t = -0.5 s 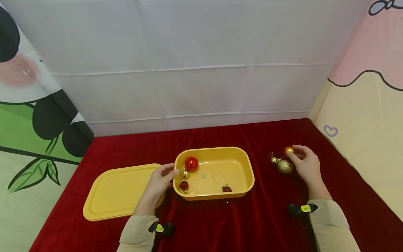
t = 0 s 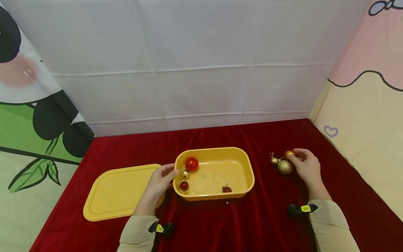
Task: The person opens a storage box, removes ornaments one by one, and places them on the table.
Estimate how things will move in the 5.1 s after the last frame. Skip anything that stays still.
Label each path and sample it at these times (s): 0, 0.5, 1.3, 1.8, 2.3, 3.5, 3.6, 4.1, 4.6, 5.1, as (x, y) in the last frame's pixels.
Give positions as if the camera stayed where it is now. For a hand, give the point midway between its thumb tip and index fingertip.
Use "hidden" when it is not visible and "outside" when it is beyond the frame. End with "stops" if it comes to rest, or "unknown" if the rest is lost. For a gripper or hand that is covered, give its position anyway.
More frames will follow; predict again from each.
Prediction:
matte orange-gold ball ornament: (289, 155) (289, 158) (287, 161) stops
right hand: (284, 152) (284, 154) (285, 154) (283, 151) (277, 149) (253, 155) (251, 157) (236, 166) (222, 175) (217, 182)

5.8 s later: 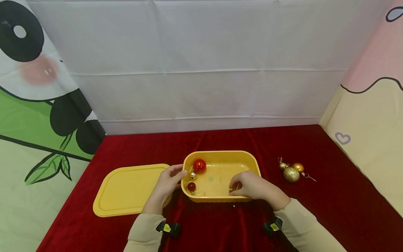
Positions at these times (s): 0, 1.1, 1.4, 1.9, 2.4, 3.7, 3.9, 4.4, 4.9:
dark red glitter ball ornament: (233, 190) (232, 187) (233, 185) (233, 179) (239, 170) (267, 155) (273, 153) (287, 152) (298, 152)
right hand: (225, 192) (224, 188) (225, 185) (226, 178) (233, 167) (261, 153) (267, 151) (282, 150) (292, 150)

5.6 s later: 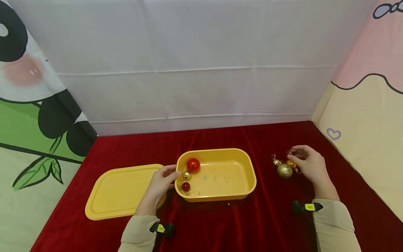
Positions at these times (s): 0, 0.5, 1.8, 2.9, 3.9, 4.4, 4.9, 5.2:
dark red glitter ball ornament: (291, 153) (287, 156) (281, 156) stops
right hand: (283, 152) (284, 153) (280, 155) (259, 154) (233, 158) (219, 162) (203, 165) (196, 167)

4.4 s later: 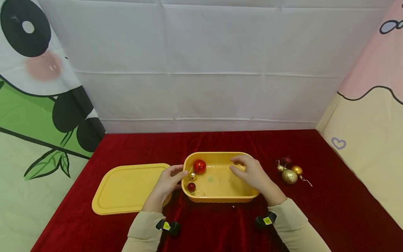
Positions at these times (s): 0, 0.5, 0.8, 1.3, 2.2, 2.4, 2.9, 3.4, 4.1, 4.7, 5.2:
large shiny red ball ornament: (199, 167) (199, 167) (199, 167) (199, 167) (201, 166) (201, 166) (200, 166) (202, 168) (205, 167) (208, 169) (212, 171)
right hand: (225, 164) (209, 166) (202, 168) (194, 172) (193, 169) (192, 168) (192, 168) (195, 169) (196, 167) (199, 168) (205, 169)

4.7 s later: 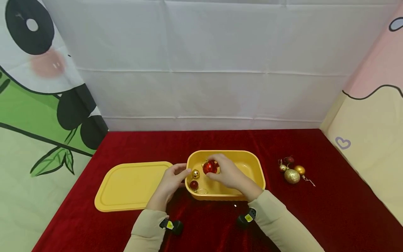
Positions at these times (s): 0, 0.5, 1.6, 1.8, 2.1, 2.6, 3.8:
large shiny red ball ornament: (210, 168) (214, 170) (234, 169) (238, 168) (244, 166) (254, 165) (285, 166)
right hand: (201, 167) (206, 168) (227, 168) (231, 168) (239, 168) (248, 164) (278, 166)

